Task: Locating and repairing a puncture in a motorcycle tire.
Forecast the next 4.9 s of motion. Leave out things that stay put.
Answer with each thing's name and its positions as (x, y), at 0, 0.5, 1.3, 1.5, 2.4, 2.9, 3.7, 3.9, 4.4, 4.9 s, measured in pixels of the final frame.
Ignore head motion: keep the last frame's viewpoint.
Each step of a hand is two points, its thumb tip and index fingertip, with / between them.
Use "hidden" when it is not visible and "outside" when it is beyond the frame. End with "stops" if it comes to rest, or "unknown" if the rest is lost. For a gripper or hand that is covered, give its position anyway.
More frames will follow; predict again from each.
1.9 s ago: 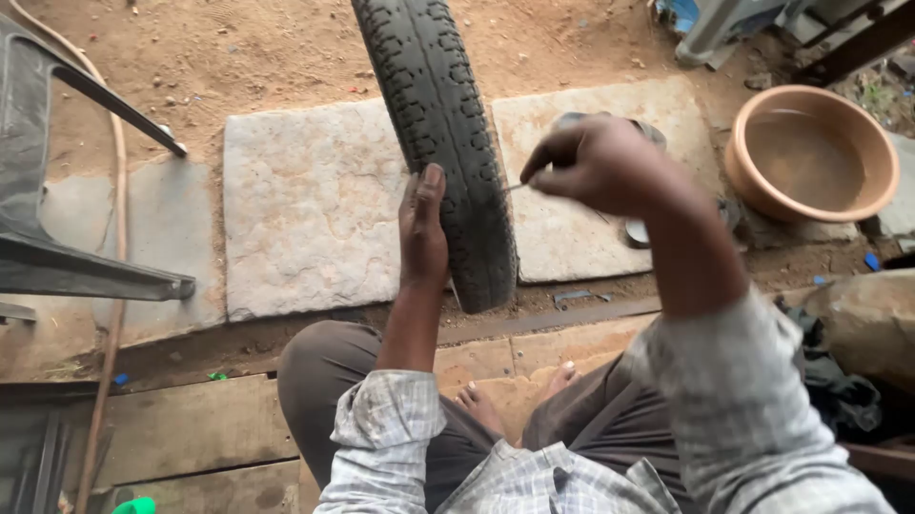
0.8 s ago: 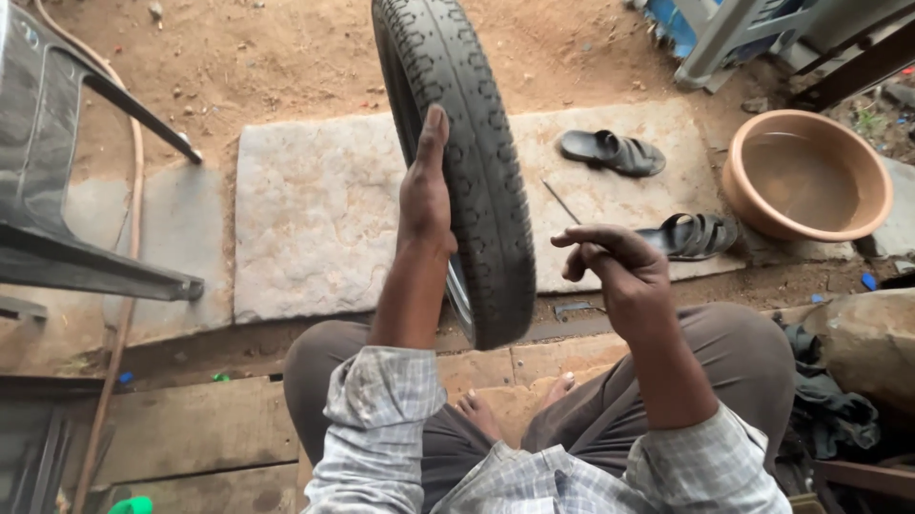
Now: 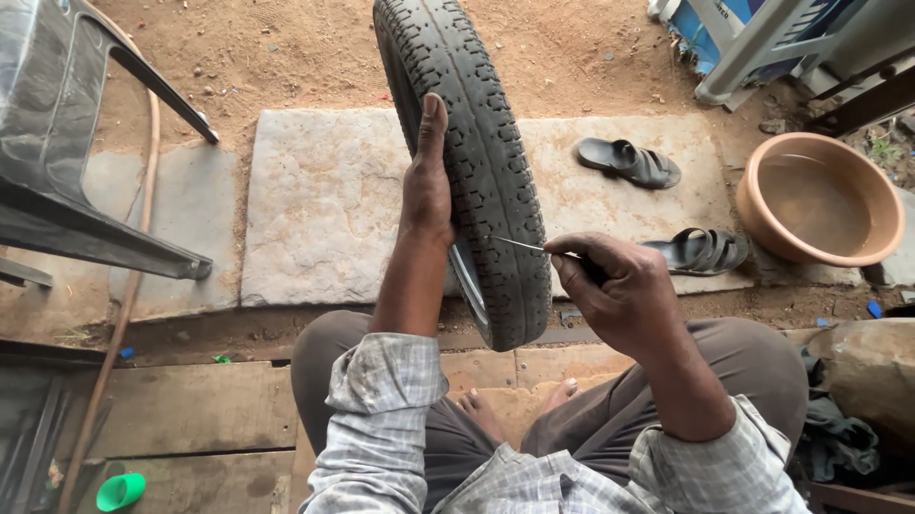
thin screwdriver with dark handle: (550, 251) (539, 229) (550, 245) (548, 249) (521, 251) (527, 240) (548, 267) (547, 264) (539, 252) (547, 257)
left hand: (429, 103)/(469, 100) (421, 107)/(459, 101) (410, 89)/(420, 69) (407, 84)/(417, 65) (412, 82)/(426, 64) (412, 82)/(443, 71) (402, 62)/(421, 38) (403, 63)/(420, 40) (398, 67)/(408, 47) (396, 63)/(402, 35)
right hand: (559, 262)/(552, 245) (544, 235)/(534, 225) (562, 252)/(557, 242) (555, 255)/(550, 243) (526, 251)/(528, 257) (528, 248)/(527, 240) (561, 274)/(553, 263) (550, 270)/(546, 259) (540, 260)/(534, 256) (557, 259)/(549, 255)

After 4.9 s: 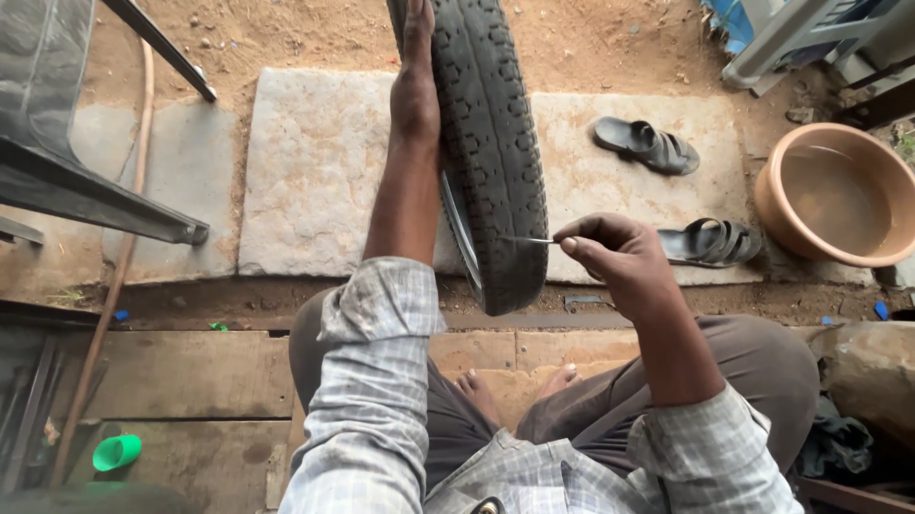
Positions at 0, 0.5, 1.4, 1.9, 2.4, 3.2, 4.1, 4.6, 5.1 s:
black motorcycle tire on rim: (480, 128) (486, 125) (484, 121) (482, 128) (482, 125) (487, 142) (487, 146) (482, 147) (478, 143)
thin screwdriver with dark handle: (558, 241) (562, 242) (556, 226) (547, 233) (545, 229) (622, 216) (567, 209) (548, 176) (533, 164)
left hand: (411, 23)/outside (411, 11)/outside (408, 9)/outside (412, 23)/outside (419, 29)/(433, 19) (454, 99)/(455, 106) (461, 106)/(492, 106) (451, 99)/(486, 98) (441, 90)/(468, 91)
right hand: (569, 243)/(561, 239) (562, 250)/(558, 239) (555, 231)/(550, 229) (542, 240)/(535, 231) (543, 232)/(541, 227) (631, 232)/(625, 208) (572, 215)/(574, 205) (554, 175)/(554, 169) (541, 163)/(536, 157)

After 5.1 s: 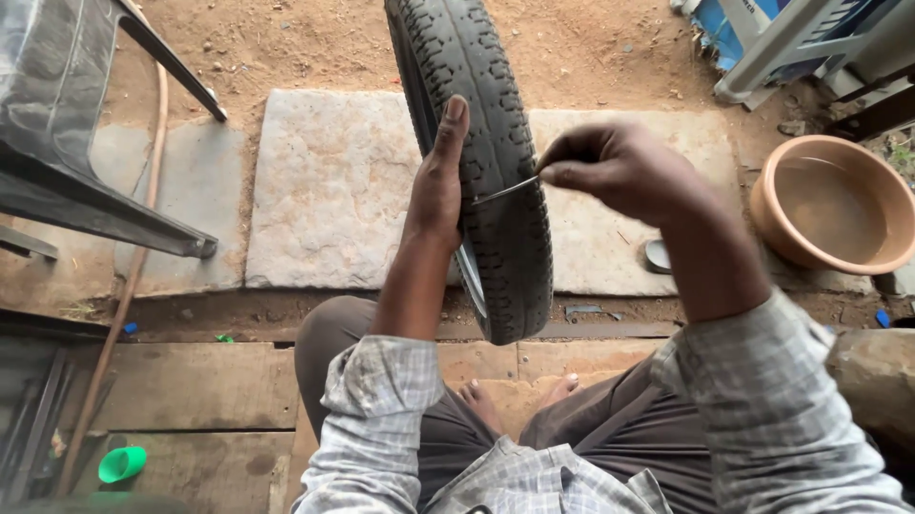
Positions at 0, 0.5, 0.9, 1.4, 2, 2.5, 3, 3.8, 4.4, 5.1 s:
black motorcycle tire on rim: (483, 157) (483, 149) (484, 149) (489, 148) (491, 150) (498, 137) (487, 145) (489, 145) (497, 133) (482, 150)
thin screwdriver with dark handle: (538, 177) (565, 218) (558, 220) (583, 202) (573, 188) (551, 195) (634, 225) (601, 233) (584, 257) (558, 222)
left hand: (448, 107)/(473, 107) (440, 86)/(443, 64) (441, 86)/(457, 80) (453, 82)/(463, 82) (452, 97)/(471, 90) (488, 111)/(515, 127) (454, 98)/(461, 89) (451, 87)/(454, 75) (466, 99)/(466, 73) (449, 98)/(460, 91)
right hand: (545, 176)/(540, 171) (576, 222)/(574, 212) (567, 224)/(567, 214) (594, 213)/(589, 203) (580, 190)/(570, 172) (471, 231)/(472, 235) (675, 240)/(646, 247) (629, 239)/(625, 256) (513, 288)/(521, 298) (609, 221)/(604, 240)

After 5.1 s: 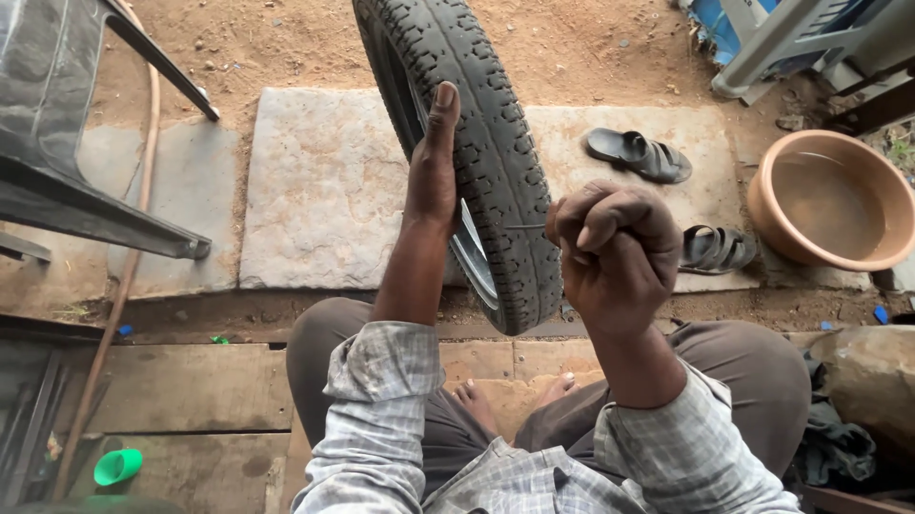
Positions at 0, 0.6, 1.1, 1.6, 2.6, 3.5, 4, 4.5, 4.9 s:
thin screwdriver with dark handle: (548, 226) (537, 223) (548, 190) (557, 208) (551, 201) (541, 191) (556, 185) (534, 196) (518, 202)
left hand: (437, 100)/(449, 92) (438, 101)/(457, 96) (438, 106)/(444, 94) (444, 105)/(453, 77) (440, 89)/(451, 74) (423, 87)/(430, 58) (410, 73)/(412, 45) stops
right hand: (598, 224)/(594, 244) (581, 228)/(574, 241) (607, 181)/(593, 203) (629, 172)/(625, 193) (618, 180)/(612, 205) (610, 160)/(605, 182) (619, 146)/(628, 157) (585, 174)/(581, 190) (562, 204)/(554, 208)

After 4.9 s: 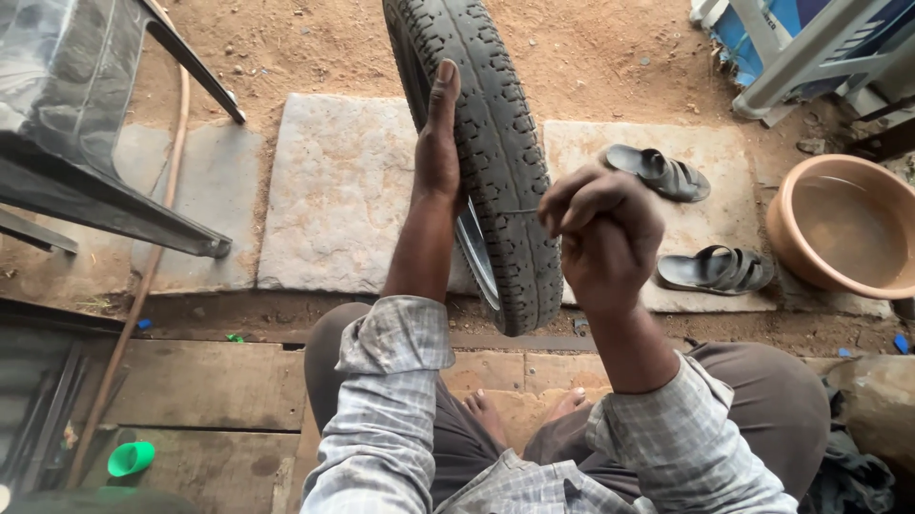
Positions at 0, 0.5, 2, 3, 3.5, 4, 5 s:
thin screwdriver with dark handle: (540, 210) (556, 203) (545, 204) (541, 236) (554, 216) (575, 236) (537, 239)
left hand: (435, 85)/(443, 57) (442, 84)/(446, 55) (430, 89)/(433, 57) (445, 75)/(451, 42) (431, 71)/(436, 38) (432, 63)/(438, 29) (433, 60)/(438, 29)
right hand: (584, 214)/(576, 217) (618, 177)/(617, 192) (598, 175)/(601, 179) (579, 250)/(561, 261) (612, 193)/(614, 197) (640, 226)/(635, 233) (582, 244)/(562, 258)

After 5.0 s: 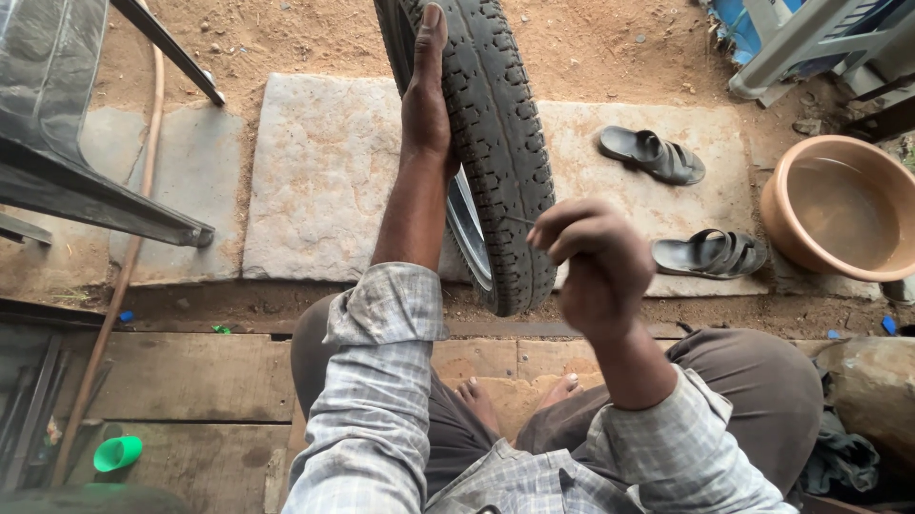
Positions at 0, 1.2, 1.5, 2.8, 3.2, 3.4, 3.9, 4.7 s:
thin screwdriver with dark handle: (533, 226) (533, 214) (547, 208) (552, 219) (546, 198) (545, 236) (563, 220) (580, 268)
left hand: (422, 38)/(426, 6) (417, 44)/(422, 8) (414, 42)/(420, 6) (413, 33)/(422, 0) (411, 39)/(420, 4) (411, 42)/(420, 6) (412, 36)/(420, 2) (398, 7)/outside
right hand: (579, 231)/(559, 245) (584, 218)/(571, 227) (594, 192)/(593, 189) (550, 224)/(557, 217) (550, 195)/(555, 193) (550, 234)/(550, 234) (568, 224)/(572, 217) (581, 281)/(585, 269)

